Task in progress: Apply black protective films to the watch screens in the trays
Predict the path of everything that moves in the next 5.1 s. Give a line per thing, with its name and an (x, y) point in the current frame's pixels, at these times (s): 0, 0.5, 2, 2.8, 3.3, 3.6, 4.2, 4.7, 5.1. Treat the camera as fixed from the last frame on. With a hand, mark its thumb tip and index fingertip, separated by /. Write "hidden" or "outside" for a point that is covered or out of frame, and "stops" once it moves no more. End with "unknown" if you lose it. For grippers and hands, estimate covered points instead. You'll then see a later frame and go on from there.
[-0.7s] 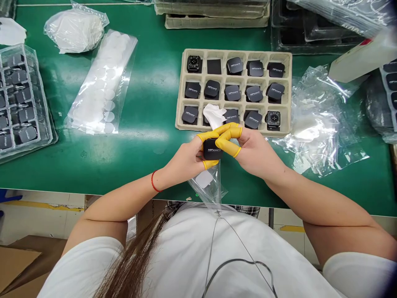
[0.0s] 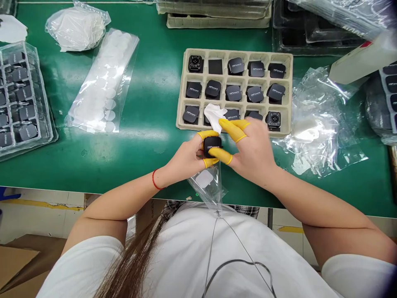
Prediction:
black smartwatch body: (212, 146) (223, 54) (215, 63) stops
black smartwatch body: (196, 63) (196, 63) (206, 146) (206, 143) (180, 110) (190, 124) (190, 131) (190, 120) (209, 140)
white wiping cloth: (215, 115) (215, 115) (215, 115) (201, 134) (210, 141) stops
nearly empty clear backing sheet: (208, 184) (207, 183) (209, 184) (206, 179) (199, 153) (226, 126) (214, 163) (208, 162) (215, 173)
black protective film: hidden hidden hidden (192, 193) (199, 167) (211, 146) (217, 140) (214, 134) (210, 142)
left hand: (218, 163)/(218, 137) (215, 164)/(218, 137) (214, 158)/(211, 138) (213, 156)/(212, 132) (196, 123)/(182, 94) (202, 143)/(188, 101) (203, 147)/(186, 104) (204, 130)/(192, 109) (214, 155)/(212, 129)
right hand: (209, 151)/(210, 130) (231, 40)/(226, 41) (333, 104)/(338, 95) (202, 144)/(199, 143) (210, 149)/(208, 121) (240, 102)/(236, 87) (220, 147)/(214, 146) (227, 129)/(221, 130) (211, 135)/(208, 133)

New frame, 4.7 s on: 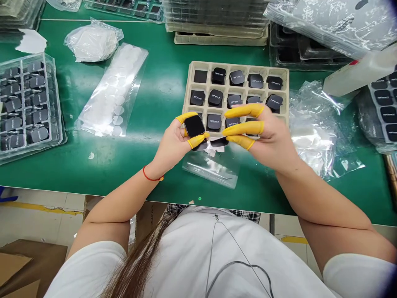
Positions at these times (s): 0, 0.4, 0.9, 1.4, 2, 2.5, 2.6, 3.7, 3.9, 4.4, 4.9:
black smartwatch body: (194, 126) (212, 145) (211, 145) (213, 144) (201, 75) stops
black smartwatch body: (272, 127) (272, 127) (272, 127) (272, 127) (272, 127) (275, 127) (276, 128) (220, 171) (221, 167) (208, 160) (214, 151)
white wiping cloth: (213, 149) (213, 149) (213, 149) (213, 149) (213, 149) (213, 149) (213, 149) (213, 149) (213, 149) (205, 152) (220, 130)
nearly empty clear backing sheet: (212, 166) (219, 177) (217, 176) (215, 179) (212, 190) (222, 192) (222, 193) (216, 202) (218, 198) (207, 187) (211, 185)
black protective film: (217, 140) (213, 147) (212, 146) (213, 143) (201, 75) stops
left hand: (209, 136)/(197, 116) (218, 159)/(216, 135) (215, 158)/(214, 134) (214, 158)/(214, 132) (207, 166)/(220, 147) (222, 167)/(224, 153) (223, 165)/(223, 152) (226, 186)/(230, 162) (226, 185)/(229, 160) (218, 167)/(218, 145) (221, 164)/(217, 139)
right hand: (230, 136)/(224, 136) (215, 141)/(212, 138) (215, 139)/(212, 137) (205, 148)/(204, 127) (235, 61)/(226, 67) (271, 134)/(278, 127) (268, 135)/(280, 129) (320, 112)/(322, 98) (228, 141)/(223, 137) (212, 152)/(207, 155) (223, 134)/(218, 129)

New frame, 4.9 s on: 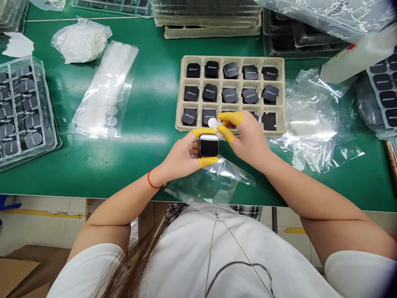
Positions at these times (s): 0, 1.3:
right hand: (219, 129)/(213, 123) (213, 140)/(212, 139)

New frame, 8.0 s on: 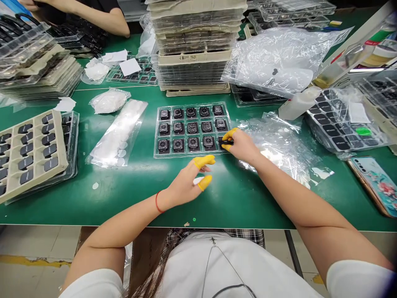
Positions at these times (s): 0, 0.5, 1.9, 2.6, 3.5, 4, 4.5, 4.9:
white wiping cloth: (197, 180) hidden (191, 168) (192, 162) (223, 179) stops
black smartwatch body: (225, 142) (202, 173) (194, 168) (197, 172) (207, 165) (199, 165) (188, 156) (178, 148)
sheet of black films: hidden hidden hidden hidden (334, 122) (289, 136) (242, 150) (203, 162)
left hand: (208, 178)/(211, 160) (210, 184)/(205, 154) (203, 179)/(204, 161) (204, 182)/(204, 167) (210, 173)/(214, 158) (208, 175)/(205, 159) (199, 163)/(190, 149) (189, 152)/(179, 141)
right hand: (222, 146)/(221, 140) (205, 170)/(201, 165) (199, 171)/(195, 172) (201, 162)/(197, 162) (330, 140)/(327, 143) unknown

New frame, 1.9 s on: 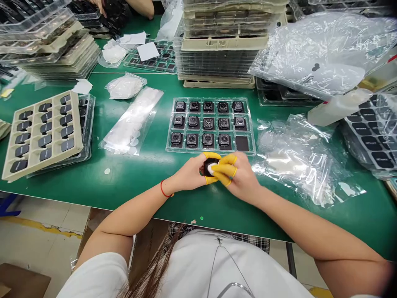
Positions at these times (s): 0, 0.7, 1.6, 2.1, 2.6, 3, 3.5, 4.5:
white wiping cloth: (212, 168) (211, 162) (245, 184) stops
black smartwatch body: (208, 167) (211, 171) (225, 165) (214, 165) (204, 154) (194, 144) (193, 145) (211, 165)
sheet of black films: hidden hidden (379, 133) (320, 144) (262, 153) (218, 161) (212, 177) (223, 208)
black protective film: hidden hidden hidden hidden hidden hidden (233, 155) (228, 165)
left hand: (218, 180)/(220, 161) (218, 183)/(219, 167) (224, 174)/(229, 159) (223, 176)/(221, 158) (215, 163)/(207, 146) (205, 150)/(195, 136) (205, 152)/(194, 137) (221, 176)/(217, 159)
right hand: (215, 171)/(210, 172) (216, 161)/(212, 161) (369, 154)/(364, 157) unknown

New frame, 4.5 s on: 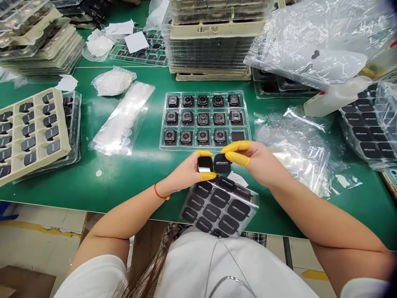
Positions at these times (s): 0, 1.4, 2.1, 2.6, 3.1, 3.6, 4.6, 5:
white wiping cloth: (238, 180) (238, 180) (238, 180) (238, 180) (226, 176) (215, 172) (218, 159) hidden
black smartwatch body: (205, 164) (208, 169) (238, 138) stops
black smartwatch body: (220, 137) (220, 137) (220, 137) (220, 137) (204, 160) (207, 163) (212, 169) (202, 156)
sheet of black films: (218, 207) (209, 206) (211, 205) (210, 203) (212, 211) (214, 211) (211, 210) (211, 192)
black protective film: (222, 163) (209, 170) (238, 138) stops
left hand: (216, 174)/(212, 156) (217, 180)/(215, 160) (216, 174)/(215, 154) (214, 167)/(213, 151) (216, 165)/(212, 150) (219, 176)/(216, 153) (220, 182)/(217, 161) (210, 167)/(206, 146)
right hand: (225, 152)/(223, 152) (216, 161)/(211, 160) (237, 128)/(234, 129) (222, 137)/(218, 132) (216, 164)/(202, 163) (226, 158)/(218, 158) (217, 159)/(210, 158) (224, 162)/(220, 161)

